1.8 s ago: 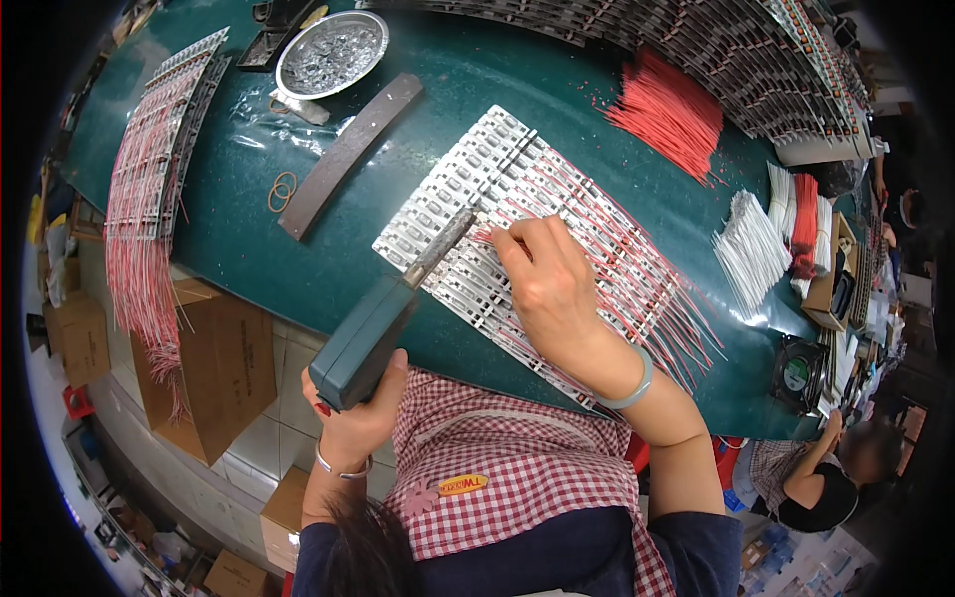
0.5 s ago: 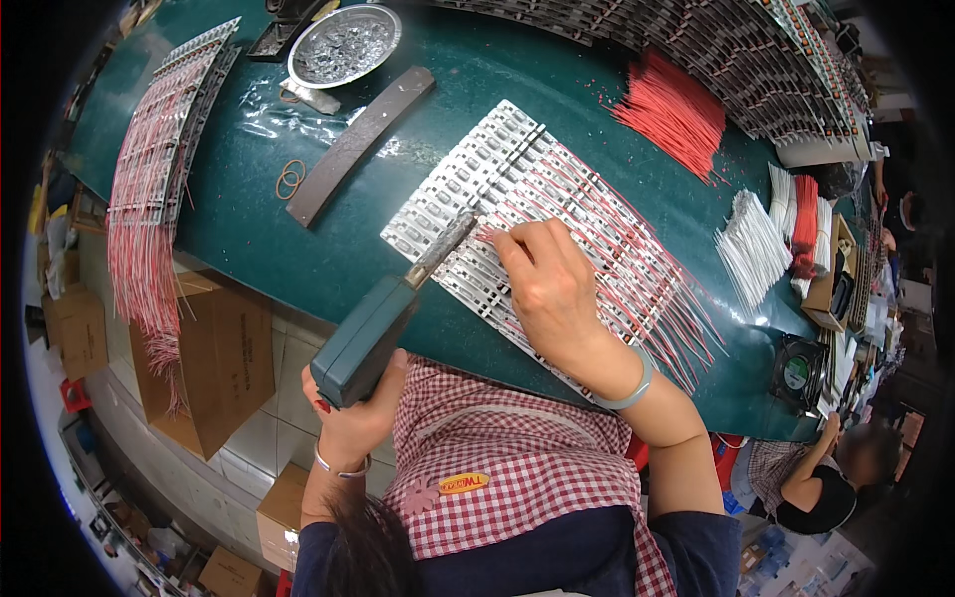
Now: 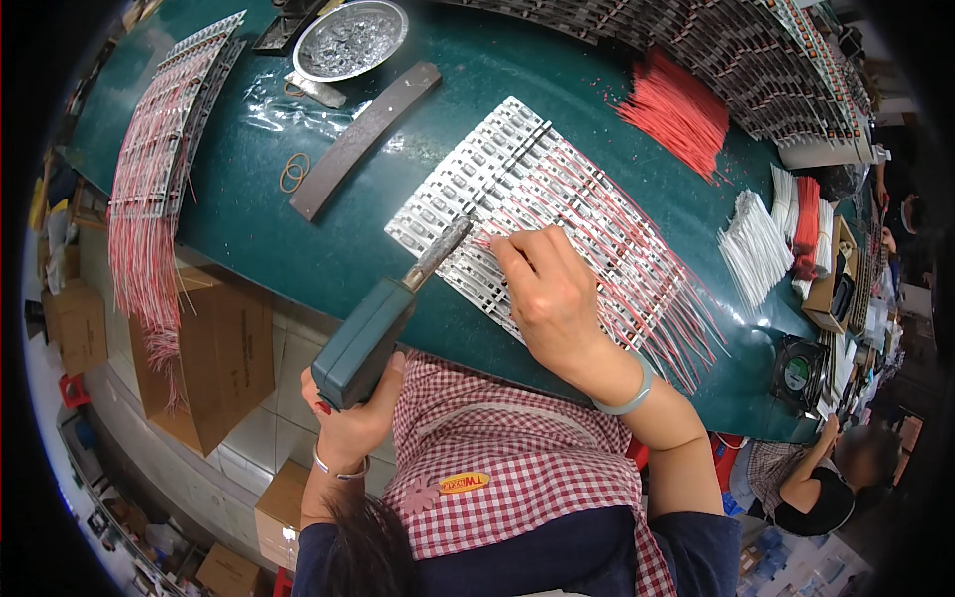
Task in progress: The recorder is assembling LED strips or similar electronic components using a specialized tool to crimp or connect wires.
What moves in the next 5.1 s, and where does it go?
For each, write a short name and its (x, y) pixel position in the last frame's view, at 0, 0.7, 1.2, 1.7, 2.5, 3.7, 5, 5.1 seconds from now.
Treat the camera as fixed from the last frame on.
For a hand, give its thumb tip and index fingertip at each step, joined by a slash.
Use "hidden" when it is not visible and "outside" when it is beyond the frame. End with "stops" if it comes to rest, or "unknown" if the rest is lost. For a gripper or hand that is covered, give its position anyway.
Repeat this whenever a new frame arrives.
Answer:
teal soldering gun: (376, 327) (375, 333) (377, 330) (372, 330) (365, 338) (365, 347) stops
left hand: (397, 355)/(385, 343) (393, 363)/(383, 348) (396, 360)/(385, 346) (390, 362)/(378, 342) (394, 379)/(373, 345) (383, 387)/(367, 354) (384, 392)/(369, 362) (385, 392)/(372, 361)
right hand: (511, 265)/(502, 241) (507, 267)/(500, 244) (512, 262)/(498, 242) (512, 264)/(497, 242) (504, 274)/(492, 252) (501, 272)/(491, 255) (497, 285)/(490, 264) (496, 285)/(489, 264)

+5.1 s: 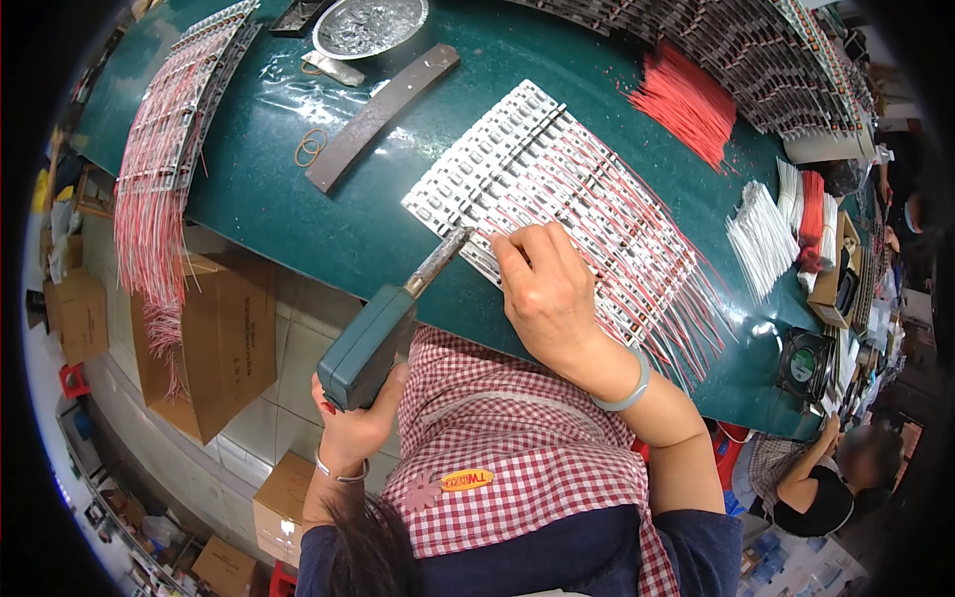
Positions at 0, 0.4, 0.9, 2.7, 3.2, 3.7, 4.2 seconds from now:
teal soldering gun: (379, 330) (353, 323) (284, 87) (369, 338) (371, 341) (315, 344) (270, 363)
left hand: (393, 372)/(382, 340) (381, 364)/(363, 333) (318, 140)/(295, 119) (391, 376)/(377, 353) (396, 379)/(384, 364) (356, 374)/(329, 341) (311, 379)/(286, 357)
right hand: (510, 264)/(504, 242) (509, 263)/(503, 241) (533, 255)/(526, 238) (498, 259)/(498, 257) (498, 260)/(496, 258) (603, 200)/(617, 176) (616, 202)/(630, 185)

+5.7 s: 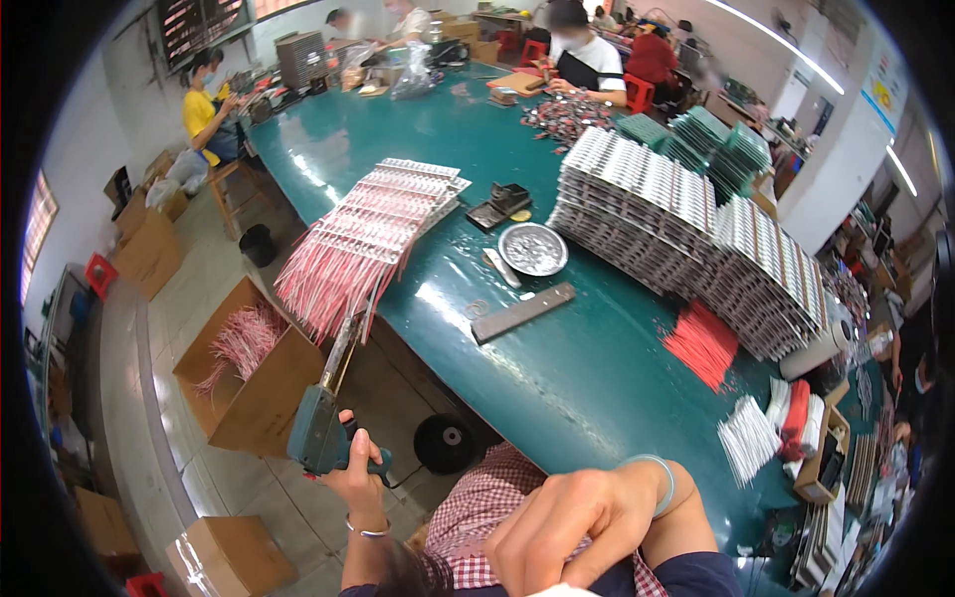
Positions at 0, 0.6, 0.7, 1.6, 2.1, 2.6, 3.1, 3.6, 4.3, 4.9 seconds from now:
teal soldering gun: (324, 418) (367, 409) (373, 412) (423, 363) (515, 334) (501, 324) (522, 340) (528, 371) (458, 333) (394, 336)
white face mask: hidden outside outside outside hidden outside hidden hidden (798, 514) (572, 515)
left hand: (358, 432)/(335, 411) (400, 433)/(391, 408) (415, 431)/(405, 407) (457, 400)/(447, 408) (538, 366)/(515, 395) (523, 359)/(523, 334) (546, 376)/(541, 353) (561, 402)/(548, 376) (512, 373)/(508, 346) (427, 364)/(425, 340)

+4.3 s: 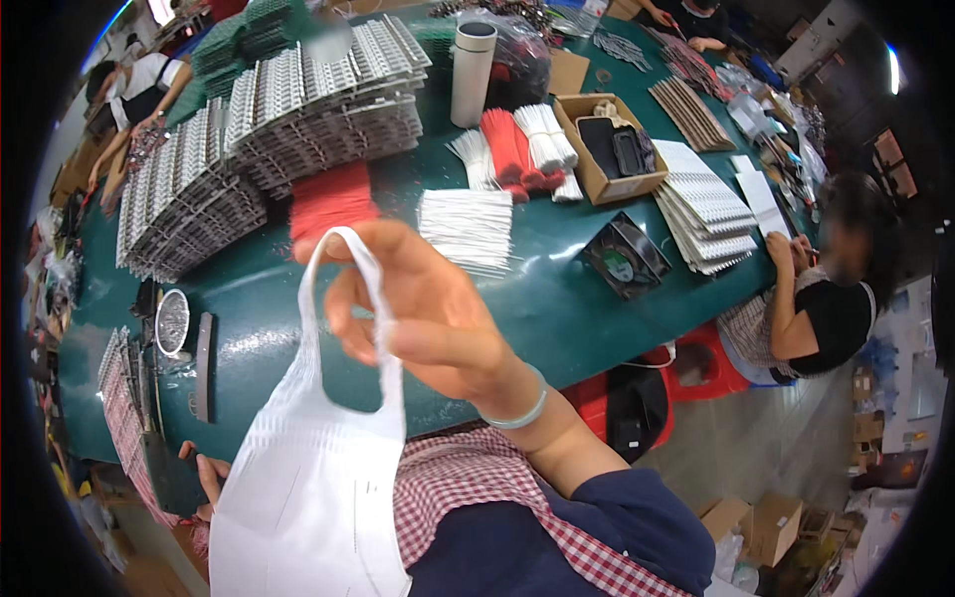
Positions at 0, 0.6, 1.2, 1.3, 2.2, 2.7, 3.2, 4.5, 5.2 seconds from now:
teal soldering gun: (164, 463) (177, 476) (174, 473) (169, 459) (197, 372) stops
white face mask: (313, 493) (239, 537) (227, 463) (244, 475) (299, 335) (289, 372) (306, 430) hidden hidden
left hand: (208, 439)/(197, 423) (202, 468)/(192, 454) (194, 456)/(188, 441) (188, 451)/(183, 435) (200, 378)/(211, 385) (259, 416)/(222, 362) (302, 444)/(315, 421) (260, 395)/(266, 386) (304, 459)/(307, 456)
right hand: (413, 337)/(353, 225) outside (268, 491)/(260, 487) (276, 487)/(268, 482) (314, 347)/(323, 297) (320, 383)/(302, 373) (311, 433)/(287, 376) (191, 502)/(183, 489) (212, 327)/(177, 319)

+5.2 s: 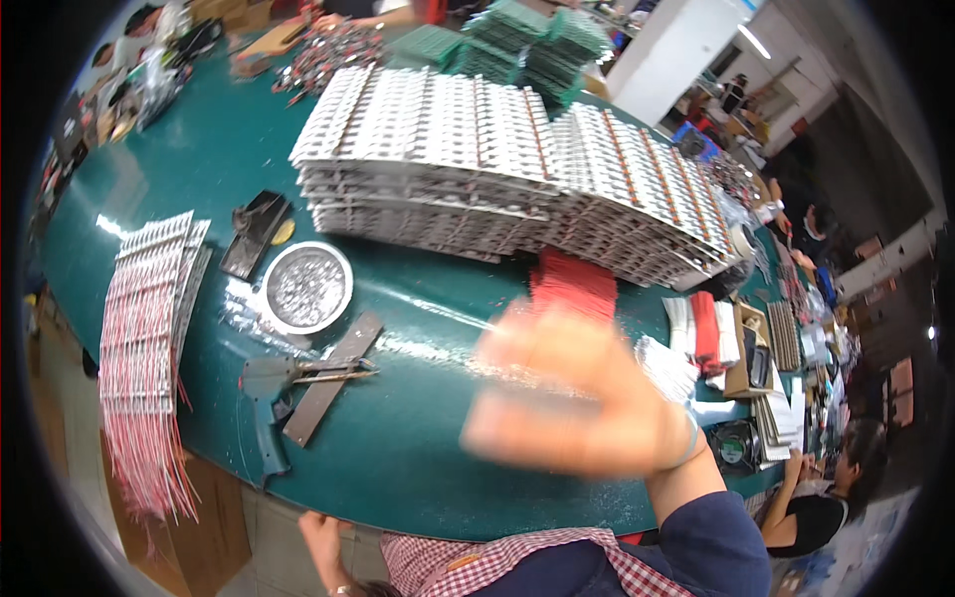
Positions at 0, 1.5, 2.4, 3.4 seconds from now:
teal soldering gun: (272, 382) (272, 382) (286, 378) (295, 391)
white thermos bottle: (731, 254) (731, 254) (702, 254) (689, 249)
black phone: (758, 364) (758, 364) (758, 364) (770, 346)
left hand: (339, 509)/(340, 504) (243, 401)/(219, 386) (345, 398)/(330, 364) (394, 404)/(382, 373)
right hand: (528, 435)/(484, 410) (578, 421)/(595, 381) (689, 243)/(715, 246) (764, 339)/(764, 338)

